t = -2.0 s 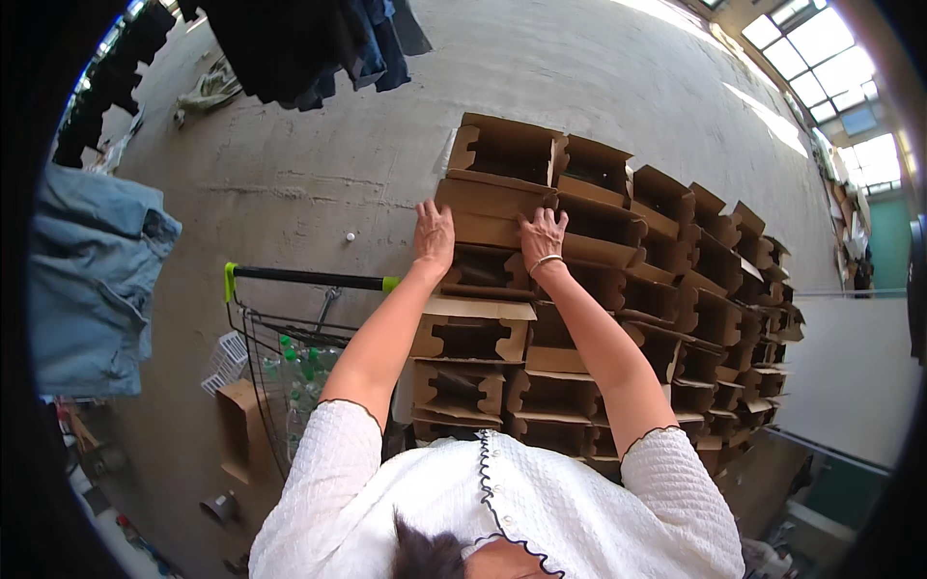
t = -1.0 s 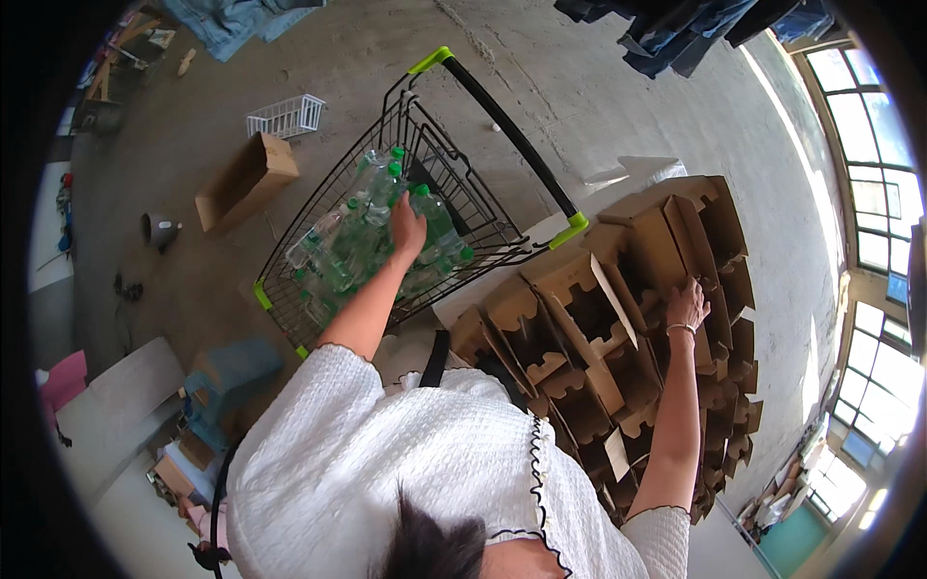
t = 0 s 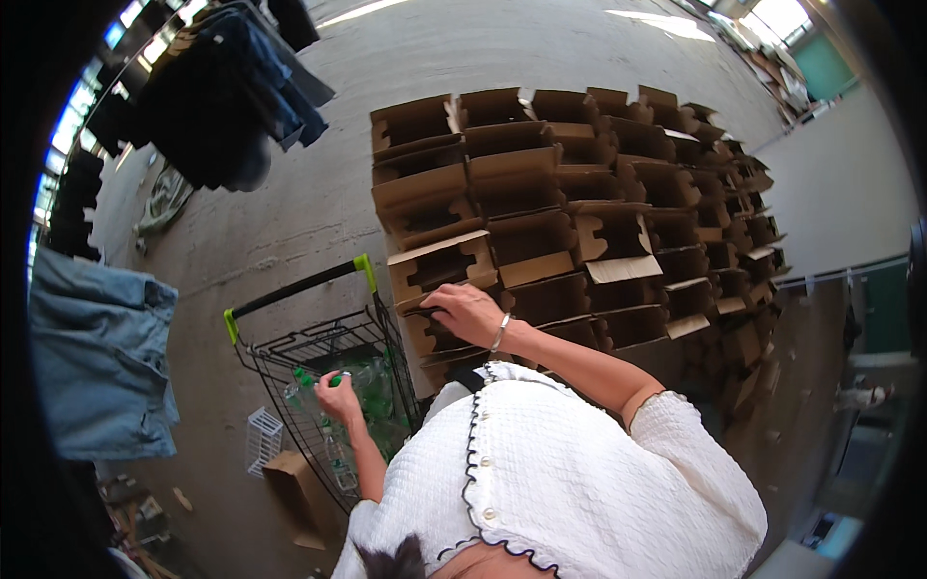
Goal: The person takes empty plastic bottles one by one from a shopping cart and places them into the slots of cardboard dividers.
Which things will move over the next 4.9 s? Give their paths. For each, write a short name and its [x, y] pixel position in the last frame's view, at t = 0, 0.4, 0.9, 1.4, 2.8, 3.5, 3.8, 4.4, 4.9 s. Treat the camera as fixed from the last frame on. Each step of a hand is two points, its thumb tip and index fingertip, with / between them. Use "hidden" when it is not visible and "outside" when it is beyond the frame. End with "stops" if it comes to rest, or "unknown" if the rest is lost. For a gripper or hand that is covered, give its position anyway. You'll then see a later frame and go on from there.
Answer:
clear plastic bottle with green cap: [359, 376] [374, 330] [445, 206] [416, 123] [416, 146] hidden hidden hidden hidden
brown cardboard box with flaps: [414, 126] [414, 126] [414, 126] [414, 126] [416, 140] [419, 141] [418, 144] [417, 147] [429, 140]
left hand: [344, 379]/[335, 376] [348, 351]/[335, 340] [369, 299]/[358, 280] [350, 305]/[350, 296] [417, 160]/[391, 160] [398, 160]/[383, 114] [392, 158]/[391, 125] [389, 165]/[386, 152] [372, 409]/[360, 399]
right hand: [437, 316]/[427, 305] [417, 353]/[394, 285] [471, 251]/[470, 196] [430, 135]/[438, 118] [443, 161]/[448, 133] [452, 146]/[443, 133] [448, 139]/[444, 131] [449, 148]/[436, 140] [459, 141]/[450, 134]

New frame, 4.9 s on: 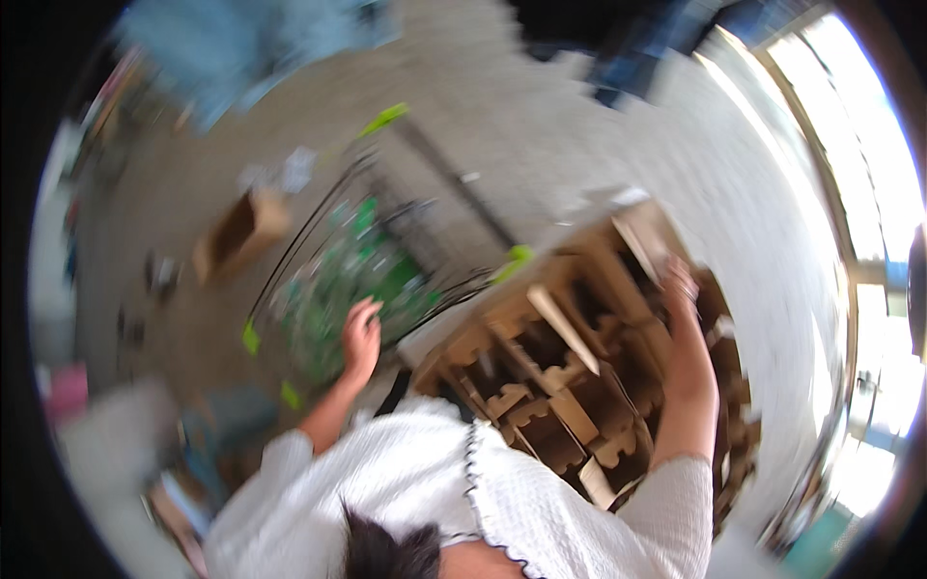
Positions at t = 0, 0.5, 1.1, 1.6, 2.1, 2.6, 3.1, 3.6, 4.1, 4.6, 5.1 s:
clear plastic bottle with green cap: hidden hidden [355, 303] [345, 296] [451, 313] [583, 518] [544, 505] [514, 456] [504, 412] hidden hidden
brown cardboard box with flaps: [516, 464] [516, 464] [516, 464] [516, 464] [516, 464] [516, 464] [511, 451] [505, 441] [511, 441] [507, 439] [515, 455]
left hand: [374, 323]/[378, 308] [359, 340]/[352, 330] [370, 326]/[356, 305] [356, 326]/[342, 307] [395, 324]/[402, 303] [514, 455]/[508, 444] [485, 428]/[477, 420] [481, 412]/[478, 404] [484, 413]/[478, 407] [475, 444]/[492, 420] [484, 435]/[506, 428]
right hand: [664, 277]/[667, 264] [673, 284]/[677, 263] [601, 412]/[617, 389] [538, 461]/[555, 447] [489, 464]/[512, 432] [577, 522]/[581, 499] [533, 521]/[547, 495] [499, 466]/[521, 462] [504, 425]/[514, 408] [504, 444]/[513, 434] [507, 484]/[541, 483]

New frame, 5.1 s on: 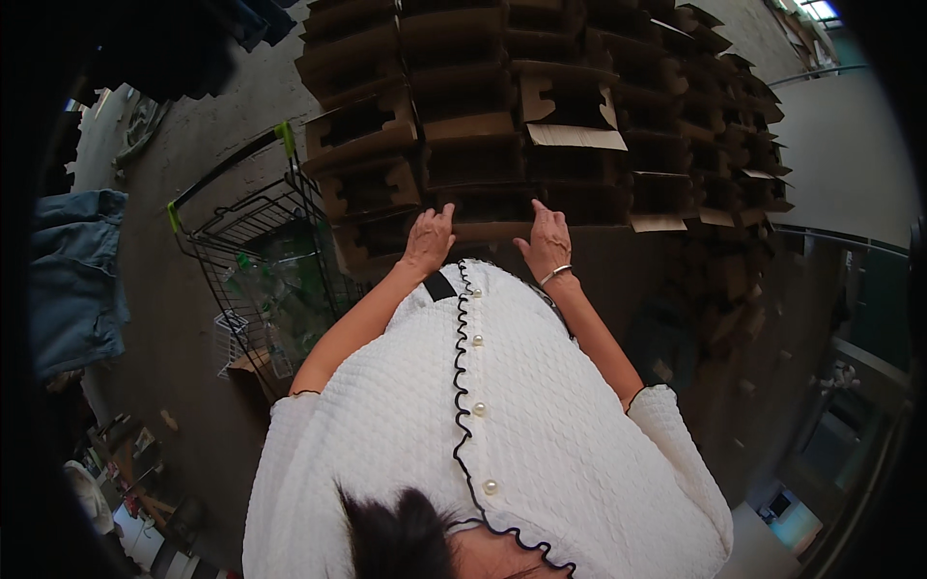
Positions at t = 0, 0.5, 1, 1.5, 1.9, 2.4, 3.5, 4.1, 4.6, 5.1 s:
clear plastic bottle with green cap: hidden hidden hidden hidden hidden hidden hidden hidden [325, 322] [306, 328]
brown cardboard box with flaps: [487, 214] [493, 213] [492, 213] [493, 214] [488, 221] [491, 214] [488, 214] [500, 203] [518, 203] [488, 216]
left hand: [451, 236]/[450, 208] [452, 236]/[452, 187] [453, 232]/[454, 193] [455, 231]/[457, 211] [456, 249]/[463, 247] [462, 245]/[470, 202] [460, 220]/[458, 214] [317, 323]/[302, 319] [320, 327]/[335, 343] [310, 332]/[318, 322]
right hand: [522, 241]/[535, 201] [524, 236]/[543, 205] [525, 234]/[540, 197] [536, 231]/[546, 208] [543, 241]/[544, 212] [523, 238]/[538, 200] [519, 221]/[508, 209] [513, 209]/[515, 201] [531, 214]/[532, 204] [512, 218]/[507, 214]

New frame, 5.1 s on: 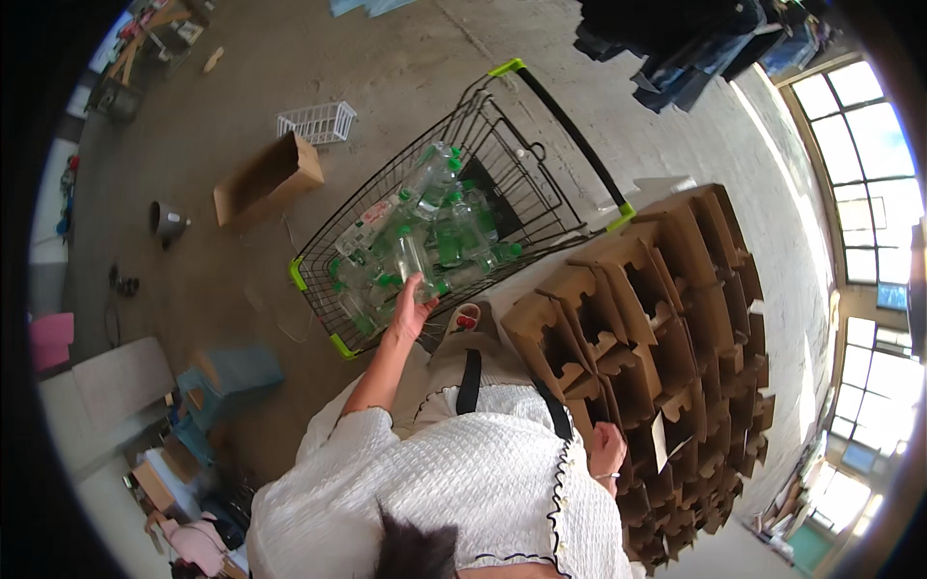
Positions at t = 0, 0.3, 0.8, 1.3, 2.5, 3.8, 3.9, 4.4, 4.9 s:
clear plastic bottle with green cap: [414, 265] [564, 303] [639, 438] [616, 382] hidden hidden hidden hidden hidden
brown cardboard box with flaps: [627, 385] [626, 385] [624, 385] [606, 370] [614, 383] [610, 370] [610, 368] [619, 369] [643, 379]
left hand: [415, 275]/[423, 275] [548, 344]/[549, 327] [615, 395]/[621, 381] [591, 341]/[585, 338] [604, 389]/[609, 357] [602, 348]/[604, 342] [609, 347]/[613, 343] [480, 329]/[486, 324] [422, 272]/[410, 256]
right hand: [598, 433]/[599, 427] [603, 364]/[599, 346] [634, 443]/[638, 432] [609, 392]/[620, 396] [630, 423]/[646, 420] [620, 399]/[634, 386] [624, 389]/[630, 377] [619, 384]/[627, 377] [631, 394]/[639, 389]

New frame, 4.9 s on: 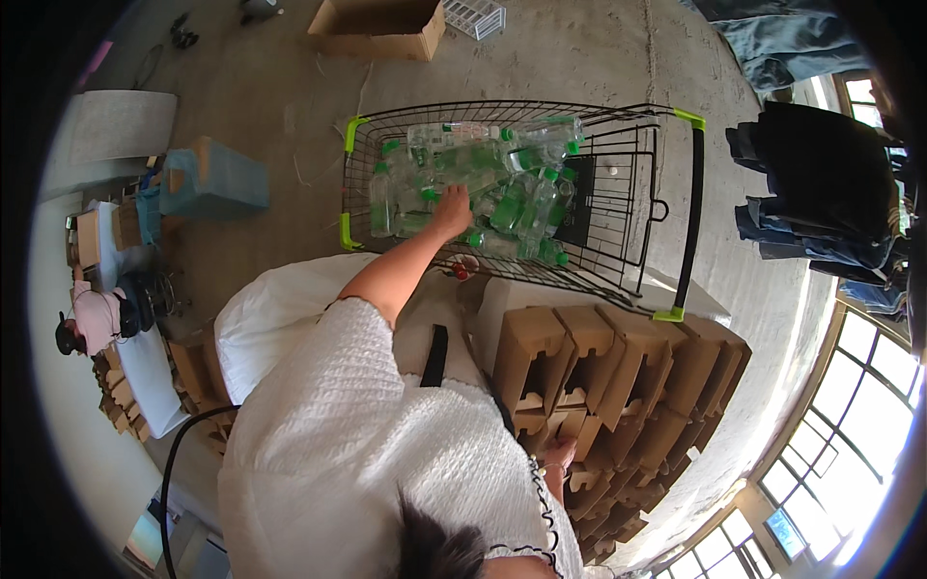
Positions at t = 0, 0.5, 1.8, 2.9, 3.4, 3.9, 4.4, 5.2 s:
clear plastic bottle with green cap: [478, 207] [477, 204] [528, 494] [580, 409] [578, 382] [594, 434] hidden hidden
brown cardboard box with flaps: [608, 441] [608, 441] [606, 429] [592, 427] [601, 438] [603, 433] [603, 419] [599, 420]
left hand: [465, 211]/[465, 188] [484, 205]/[476, 206] [578, 412]/[590, 427] [571, 410]/[570, 410] [593, 403]/[616, 417] [599, 406]/[626, 411] stops
right hand: [552, 439]/[561, 441] [545, 444]/[554, 444] [503, 492]/[508, 496] [574, 415]/[597, 405] [580, 398]/[582, 393] [584, 446]/[596, 456] [575, 429]/[586, 428] [577, 431]/[587, 429]

